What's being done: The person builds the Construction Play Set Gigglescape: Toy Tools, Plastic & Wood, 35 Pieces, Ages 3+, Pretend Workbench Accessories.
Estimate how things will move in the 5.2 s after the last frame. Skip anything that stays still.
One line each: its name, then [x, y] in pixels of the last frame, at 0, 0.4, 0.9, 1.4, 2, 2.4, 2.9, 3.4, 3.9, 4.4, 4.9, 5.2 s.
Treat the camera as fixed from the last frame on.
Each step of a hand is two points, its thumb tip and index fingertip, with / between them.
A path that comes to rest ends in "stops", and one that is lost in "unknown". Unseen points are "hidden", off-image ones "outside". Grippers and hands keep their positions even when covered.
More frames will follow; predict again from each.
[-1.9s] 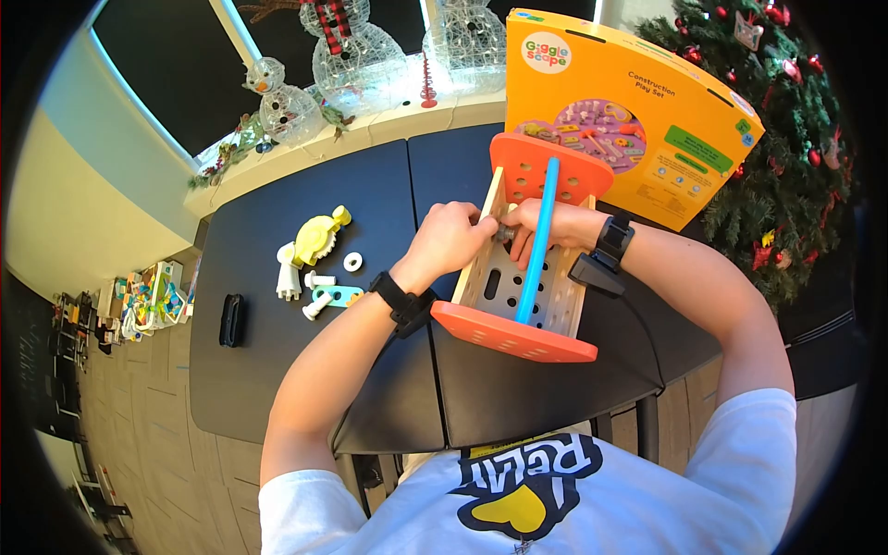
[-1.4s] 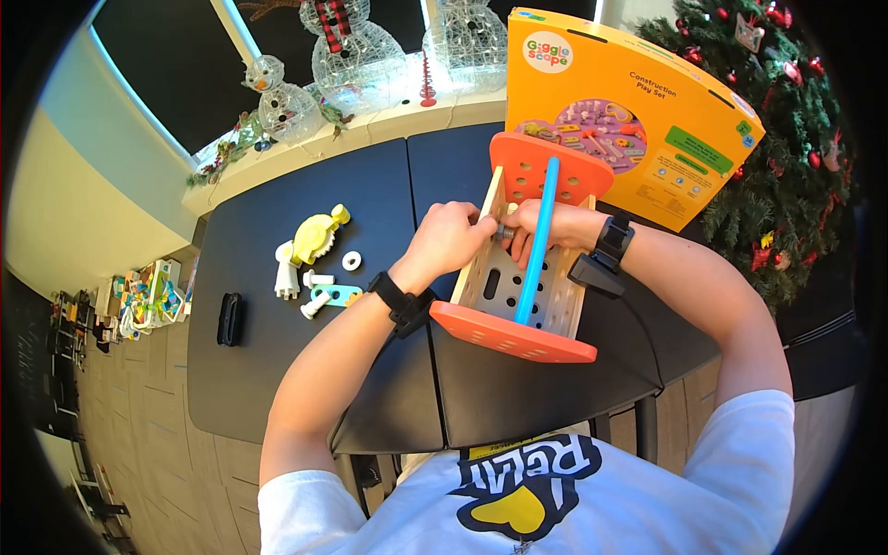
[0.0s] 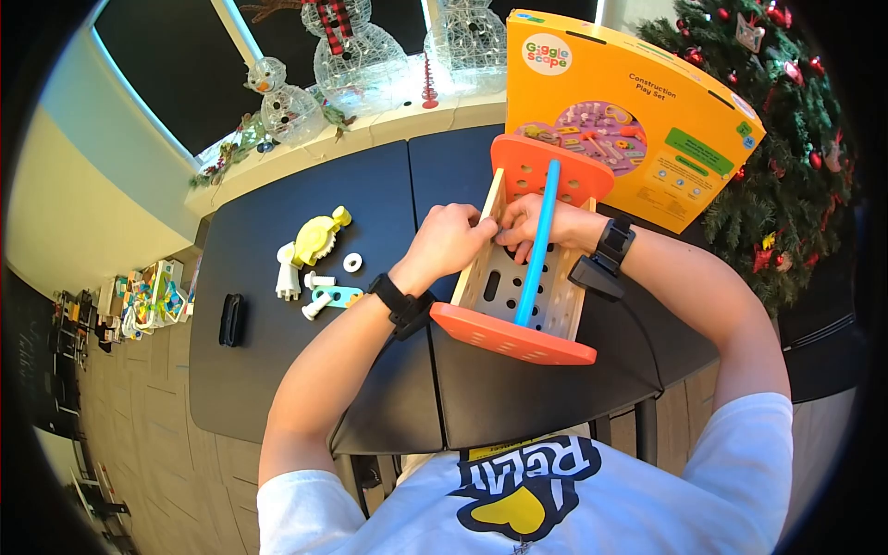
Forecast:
wooden toy toolbox workbench: [527, 258] [527, 259] [529, 258] [507, 255] [485, 263] [482, 255] [481, 210] stops
orange toy gear: hidden hidden hidden hidden [359, 312] [359, 312] [359, 312] [359, 312] [359, 312] [350, 312] [340, 313] [351, 331]
white toy bolt: [316, 307] [316, 307] [316, 307] [316, 307] [316, 307] [316, 307] [316, 307] [316, 307] [316, 307] [317, 304] [320, 320] [334, 329]
gray toy bolt: [501, 233] [502, 233] [504, 233] [493, 230] [491, 200] [489, 181] [520, 187] [520, 235] stops
left hand: [490, 222]/[476, 229] [490, 222]/[477, 230] [456, 235]/[459, 228] [414, 305]/[416, 281] [353, 225]/[384, 258] [353, 208]/[388, 233] [382, 271]/[378, 188] [363, 286]/[380, 247] [295, 275]/[300, 263] [320, 320]/[311, 302] [312, 337]/[303, 316] [348, 343]/[329, 310]
right hand: [494, 233]/[506, 242] [493, 232]/[506, 249] [567, 221]/[562, 217] [592, 184]/[593, 174] [585, 177]/[569, 211] [582, 165]/[552, 182] [575, 207]/[562, 165] [564, 243]/[571, 172] [490, 271]/[458, 233] [372, 324]/[352, 289] [355, 329]/[332, 287] [363, 334]/[332, 297]

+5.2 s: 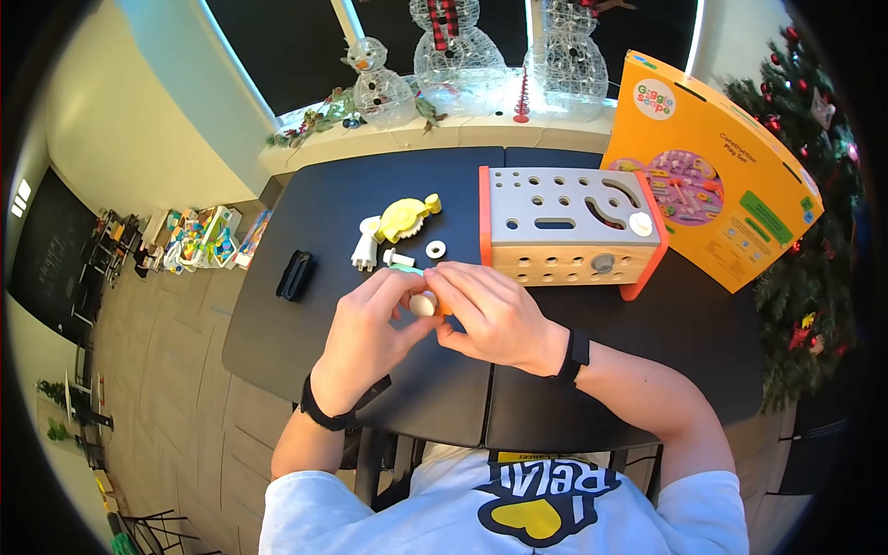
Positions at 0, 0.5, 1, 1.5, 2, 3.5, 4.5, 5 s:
yellow toy circular saw: [398, 222] [398, 222] [398, 222] [398, 222] [398, 222] [398, 222] [393, 156] [491, 163]
orange toy gear: [441, 308] [493, 302] [552, 293] [555, 281] [560, 270] [550, 258] [542, 273] [541, 274]
white toy bolt: [423, 302] [493, 293] [551, 283] [554, 287] [556, 277] [551, 264] [543, 282] [542, 282]
left hand: [430, 320]/[424, 284] [497, 329]/[475, 298] [539, 312]/[551, 263] [545, 300]/[558, 227] [547, 291]/[545, 234] [437, 188]/[430, 183] [407, 161]/[379, 128] [493, 179]/[493, 123]
right hand: [446, 315]/[432, 271] [510, 326]/[512, 276] [554, 309]/[552, 281] [559, 293]/[559, 269] [563, 283]/[558, 263] [611, 238]/[610, 198] [604, 250]/[603, 211] [603, 250]/[603, 209]

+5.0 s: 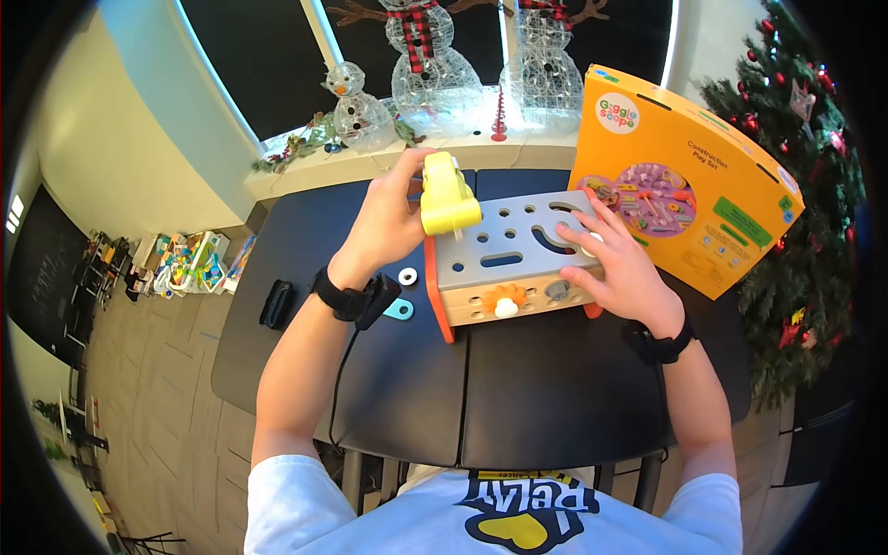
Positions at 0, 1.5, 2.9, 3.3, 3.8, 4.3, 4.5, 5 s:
wooden toy toolbox workbench: [513, 257] [523, 265] [530, 265] [523, 257] [524, 257] [529, 268] [537, 265] [537, 265]
yellow toy circular saw: [447, 194] [492, 202] [500, 204] [445, 140] [454, 165] [462, 182] stops
orange toy gear: [504, 300] [533, 300] [538, 300] [535, 250] [501, 210] [506, 222] stops
white toy bolt: [505, 308] [537, 308] [545, 307] [529, 248] [500, 200] [506, 212] stops
white toy bolt: hidden [373, 284] [446, 257] [441, 239] [441, 259] [448, 273] [449, 273] hidden
white toy nut: [408, 276] [408, 276] [408, 276] [408, 276] [408, 276] [408, 276] [409, 275] [440, 221]
gray toy bolt: [558, 290] [557, 210] stops
left hand: [448, 212]/[445, 155] [367, 290]/[370, 276] [434, 269]/[431, 254] [434, 247]/[429, 240] [443, 259]/[441, 254] [422, 263]/[419, 254] [411, 277]/[410, 263] [446, 235]/[441, 207]
right hand: [564, 273]/[562, 232] [589, 266]/[573, 228] [546, 303]/[494, 301] [545, 277]/[483, 222] [528, 251]/[463, 193] [522, 257]/[477, 205] [505, 257]/[481, 211] [474, 246]/[470, 217]

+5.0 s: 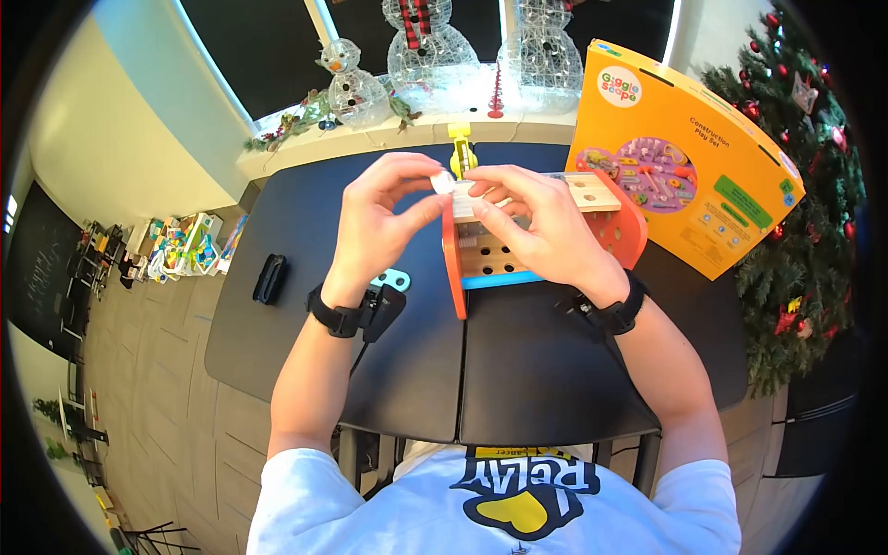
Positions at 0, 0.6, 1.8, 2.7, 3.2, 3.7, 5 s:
white toy nut: [443, 182] [483, 256] hidden hidden [477, 242] hidden hidden
left hand: [448, 198]/[442, 169] [464, 237]/[454, 204] [446, 237]/[441, 236] stops
right hand: [477, 208]/[473, 179] [487, 264]/[486, 251] [474, 240]/[468, 225] [479, 243]/[471, 228] [484, 251]/[469, 230] [481, 249]/[471, 232] [475, 239]/[470, 230]

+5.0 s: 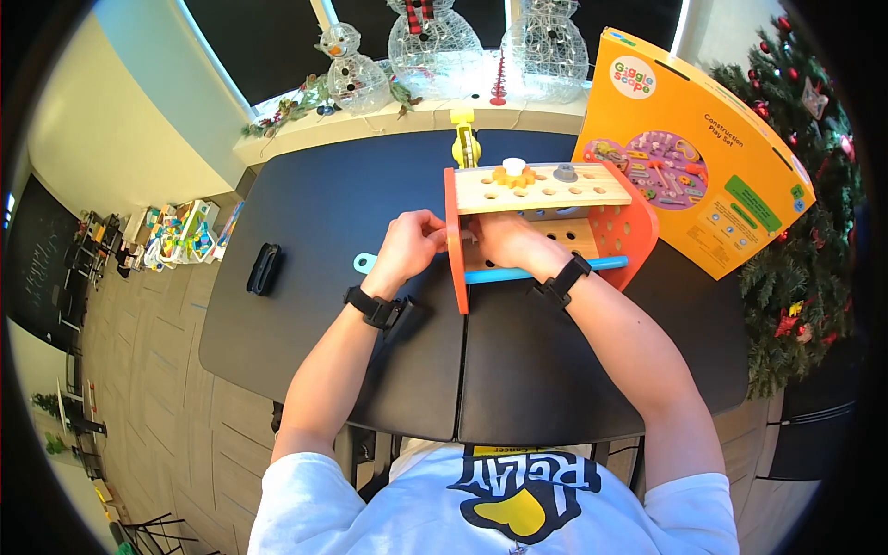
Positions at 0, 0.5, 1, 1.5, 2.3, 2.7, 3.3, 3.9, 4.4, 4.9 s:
right hand: [477, 230]/[472, 221] [481, 251]/[473, 230] [483, 244]/[471, 225] [479, 243]/[469, 222] [481, 244]/[471, 226] [480, 239]/[468, 218] [480, 233]/[469, 214] [482, 234]/[469, 216] [478, 245]/[470, 229] [474, 243]/[469, 230]

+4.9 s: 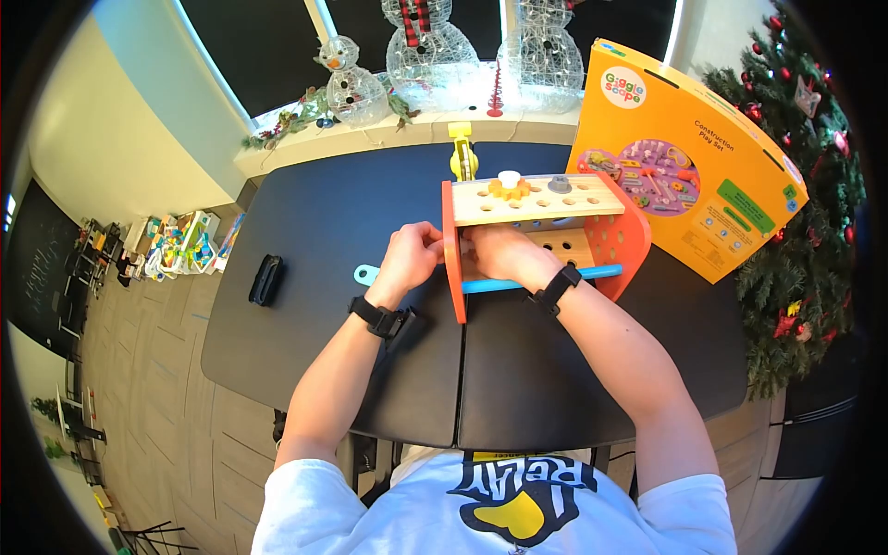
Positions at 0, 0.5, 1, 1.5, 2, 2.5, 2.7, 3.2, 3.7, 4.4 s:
wooden toy toolbox workbench: [544, 236] [544, 236] [544, 236] [544, 236] [544, 236] [541, 239] [538, 234] [514, 205] [511, 214] [507, 222]
yellow toy circular saw: [462, 153] [462, 153] [462, 153] [462, 153] [462, 153] [462, 153] [459, 148] [434, 98] [435, 145] [427, 146]
orange toy gear: [509, 189] [509, 189] [509, 189] [509, 189] [509, 189] [509, 190] [506, 187] [493, 206] [493, 247] [484, 255]
white toy bolt: [509, 178] [509, 178] [509, 178] [509, 178] [509, 178] [510, 178] [505, 176] [496, 209] [493, 257] [483, 264]
gray toy bolt: [559, 183] [559, 183] [559, 183] [559, 183] [559, 183] [559, 183] [558, 182] [552, 200] [547, 243] [539, 255]
teal three-hole strip: [366, 275] [366, 275] [366, 275] [366, 275] [366, 275] [366, 275] [366, 275] [366, 275] [366, 275] [384, 273]
left hand: [449, 238]/[442, 242] [448, 239]/[442, 241] [448, 238]/[442, 242] [448, 238]/[442, 241] [424, 205]/[429, 222] [450, 181]/[465, 214] [447, 184]/[463, 209] [430, 216]/[424, 175] [431, 263]/[424, 196] [397, 284]/[360, 253]
right hand: [471, 254]/[467, 241] [471, 251]/[461, 233] [473, 250]/[464, 230] [463, 250]/[456, 235] [526, 264]/[526, 241] [617, 171]/[593, 187] [612, 174]/[588, 184] [598, 220]/[605, 153] [588, 258]/[601, 174] [597, 264]/[603, 190]

